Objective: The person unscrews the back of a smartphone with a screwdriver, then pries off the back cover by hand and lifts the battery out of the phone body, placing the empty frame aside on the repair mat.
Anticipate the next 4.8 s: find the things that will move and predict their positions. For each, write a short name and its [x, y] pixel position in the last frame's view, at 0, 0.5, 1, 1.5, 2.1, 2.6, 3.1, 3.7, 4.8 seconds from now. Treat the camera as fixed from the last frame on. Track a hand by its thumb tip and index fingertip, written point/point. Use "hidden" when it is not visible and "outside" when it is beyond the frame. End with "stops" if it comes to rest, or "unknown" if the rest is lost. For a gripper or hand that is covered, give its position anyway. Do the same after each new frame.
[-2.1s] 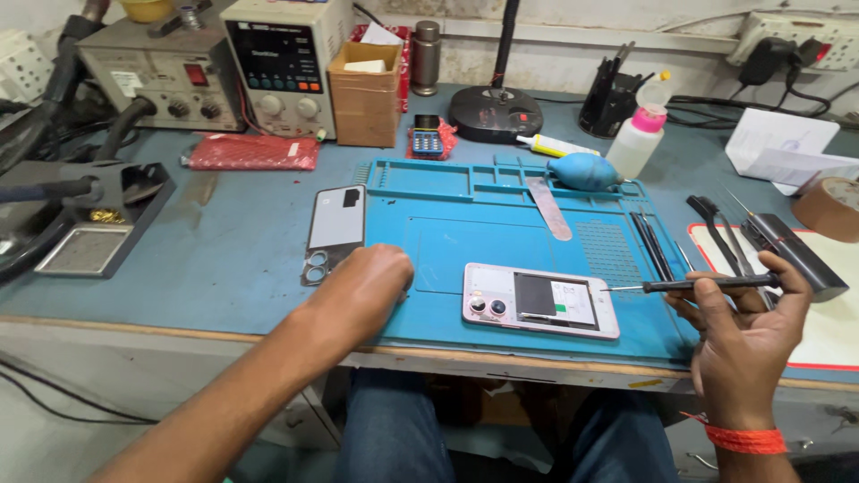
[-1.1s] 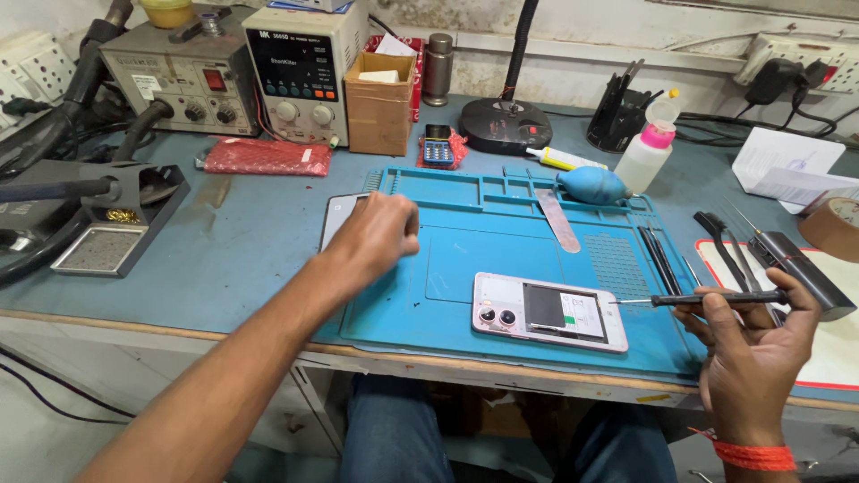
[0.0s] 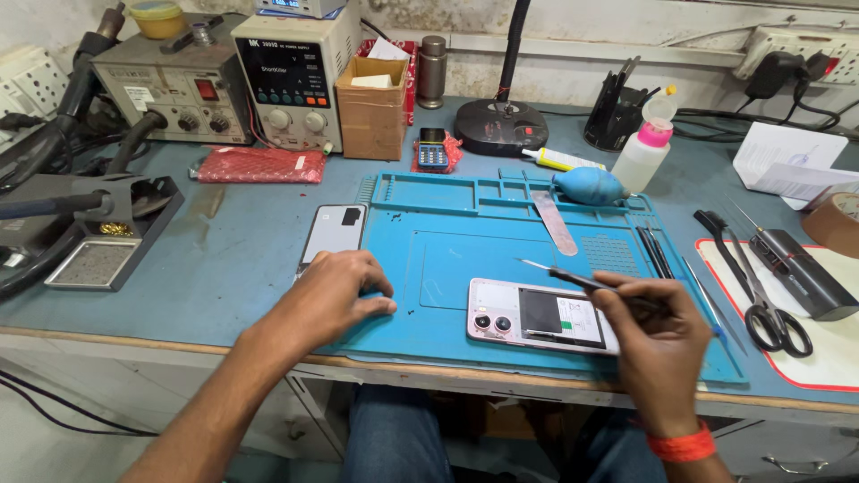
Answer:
black precision screwdriver: [591, 284] [500, 292] [510, 286] [528, 279] stops
left hand: [388, 309]/[385, 296] [404, 312]/[396, 305] [415, 304]/[425, 280] [418, 290]/[428, 263] [417, 213]/[407, 207] [421, 231]/[416, 226] [437, 224]/[438, 218] [432, 237]/[439, 233] [443, 237]/[446, 230]
right hand: [603, 295]/[620, 289] [505, 303]/[516, 291] [518, 294]/[531, 285] [541, 284]/[552, 273] stops

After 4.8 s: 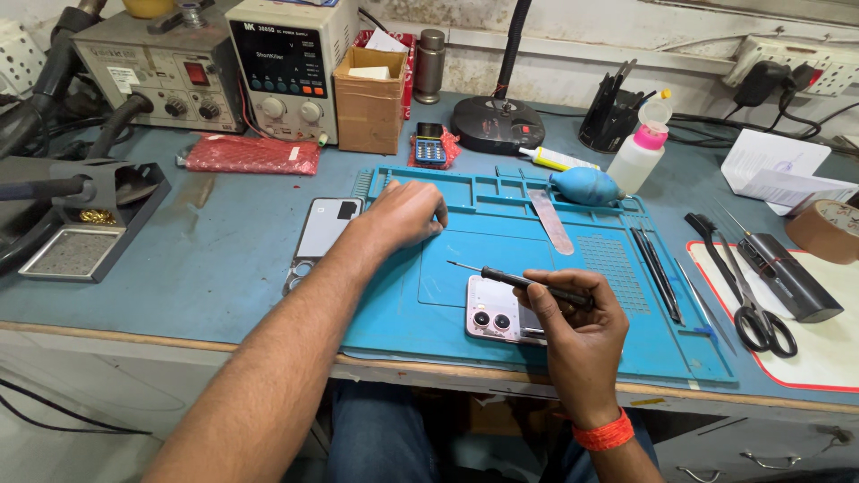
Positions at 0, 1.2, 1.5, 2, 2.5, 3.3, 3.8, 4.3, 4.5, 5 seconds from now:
pink smartphone body: [526, 314] [526, 314] [526, 314] [526, 314] [526, 314] [522, 315] [522, 319] [539, 265] [536, 303] [536, 317]
black precision screwdriver: [523, 283] [523, 283] [522, 284] [641, 270] [642, 278] stops
left hand: [436, 234]/[439, 227] [439, 223]/[435, 216] [411, 248]/[397, 241] [163, 411]/[177, 392] [236, 387]/[236, 357] [516, 358]/[539, 275] [518, 356]/[537, 281] [495, 250]/[561, 243] [485, 281]/[566, 275] [487, 295]/[574, 300]
right hand: [536, 288]/[547, 276] [533, 288]/[543, 278] [532, 289]/[543, 278] [634, 277]/[633, 264] [724, 380]/[714, 381] [784, 427]/[778, 426] [775, 433]/[761, 431] [752, 430]/[730, 426] [719, 410]/[706, 395] [628, 366]/[619, 356]

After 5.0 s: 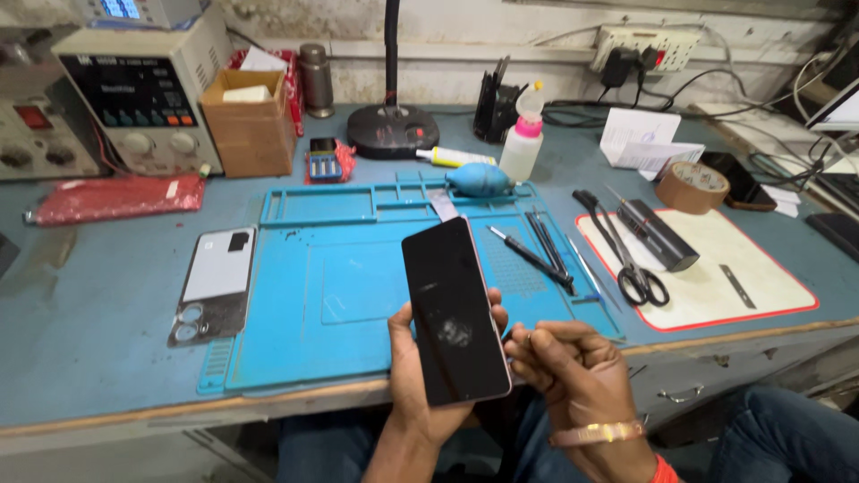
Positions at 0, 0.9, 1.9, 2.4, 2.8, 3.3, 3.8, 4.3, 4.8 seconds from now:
pink smartphone body: [455, 311] [461, 308] [404, 263] [386, 261] [397, 261] [396, 265] [332, 238] [310, 244] [383, 261]
white SIM tray: hidden hidden hidden hidden hidden [451, 308] [425, 259] [367, 235] hidden
left hand: [409, 300]/[489, 288] [408, 294]/[488, 282] [343, 243]/[428, 228] [333, 235]/[412, 233] [348, 233]/[426, 237] [344, 233]/[426, 245] [274, 211]/[350, 205] [249, 234]/[321, 210] [350, 236]/[306, 215]
right hand: [548, 338]/[539, 331] [537, 338]/[529, 330] [658, 330]/[628, 338] [441, 292]/[433, 290] [448, 299]/[440, 294] [459, 302]/[440, 294] [436, 253]/[430, 253] [363, 219]/[374, 207] [443, 301]/[438, 277]

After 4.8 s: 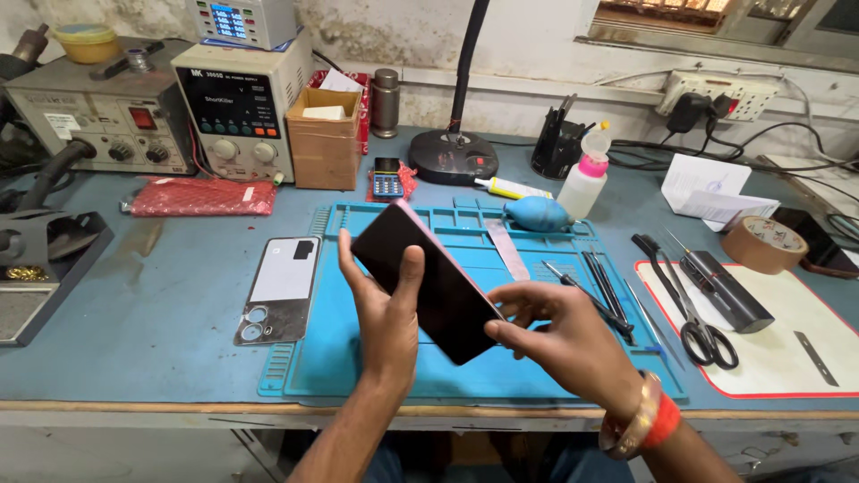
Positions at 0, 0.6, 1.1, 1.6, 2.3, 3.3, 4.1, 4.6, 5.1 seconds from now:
pink smartphone body: [432, 284] [458, 312] [462, 308] [461, 308] [465, 307] [482, 292] [515, 298] [494, 345] [495, 347]
phone back cover: [278, 288] [278, 288] [278, 288] [278, 288] [278, 288] [278, 288] [285, 272] [353, 286] [680, 248]
left hand: [405, 256]/[362, 230] [434, 268]/[407, 260] [443, 260]/[413, 258] [441, 258]/[413, 256] [454, 261]/[417, 254] [506, 327]/[482, 228] [346, 302]/[289, 246] [323, 293]/[321, 276] [474, 320]/[456, 254]
right hand: [487, 333]/[483, 307] [526, 349]/[513, 337] [534, 341]/[523, 332] [535, 346]/[508, 333] [522, 340]/[514, 326] [531, 288]/[504, 269] [560, 275]/[541, 264] [547, 331]/[560, 323] [728, 275]/[723, 268]

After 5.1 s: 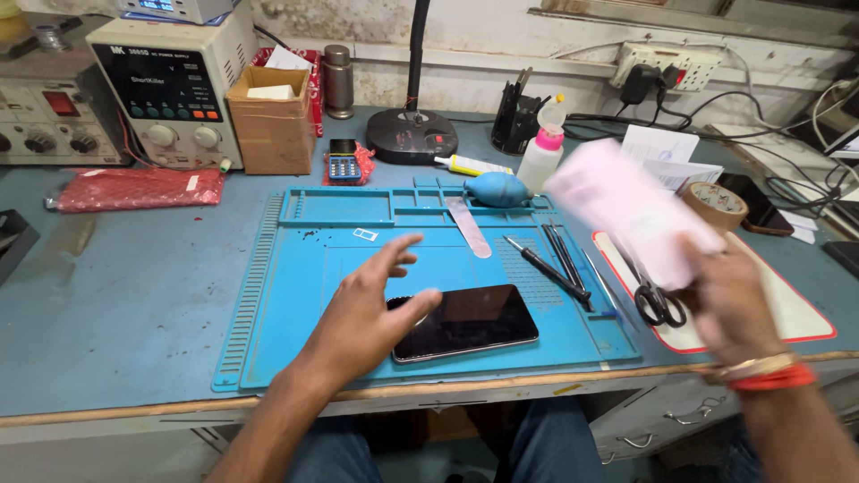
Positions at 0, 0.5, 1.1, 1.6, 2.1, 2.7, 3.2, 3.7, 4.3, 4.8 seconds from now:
pink smartphone body: [463, 323] [477, 318] [476, 287] [419, 306] [420, 311] [418, 310] [420, 310] [417, 310] [422, 300] [430, 308]
phone back cover: [634, 215] [811, 289] [811, 289] [811, 289] hidden hidden hidden hidden hidden hidden
left hand: [441, 298]/[420, 233] [480, 364]/[478, 295] [481, 343]/[478, 235] [434, 348]/[468, 273] [434, 344]/[473, 281] [432, 337]/[473, 280] [434, 338]/[474, 280] [429, 342]/[469, 282] [436, 337]/[439, 253] [448, 348]/[475, 269]
right hand: [679, 239]/[675, 232] [797, 320]/[823, 313] [552, 267]/[536, 246] [514, 299]/[488, 276] [518, 307]/[494, 290] [513, 305]/[488, 293] [514, 307]/[493, 294] [511, 302]/[493, 299] [496, 317]/[472, 289] [518, 304]/[496, 284]

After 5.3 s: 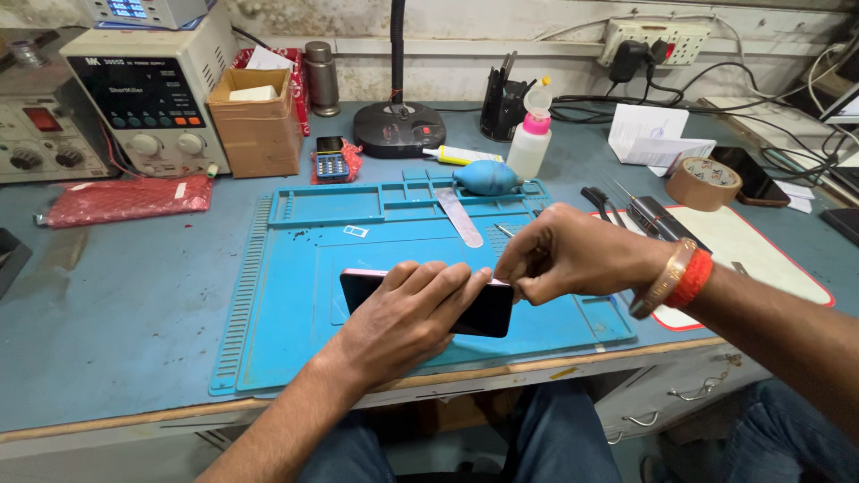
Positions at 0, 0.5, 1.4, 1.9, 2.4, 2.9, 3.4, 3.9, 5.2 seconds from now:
pink smartphone body: [427, 302] [413, 318] [407, 341] [407, 338] [409, 331] [417, 301] [417, 298] [416, 297] [429, 295]
left hand: [443, 323]/[485, 268] [442, 347]/[456, 315] [438, 391]/[439, 374] [437, 392]/[441, 374] [435, 366]/[447, 338] [455, 308]/[455, 297] [459, 303]/[459, 291] [461, 300]/[458, 289] [409, 293]/[387, 274]
right hand: [520, 296]/[507, 288] [508, 340]/[498, 322] [484, 392]/[477, 291] [484, 392]/[483, 302] [494, 372]/[480, 316] [511, 324]/[492, 301] [507, 313]/[489, 296] [506, 305]/[488, 295] [491, 285]/[474, 279]

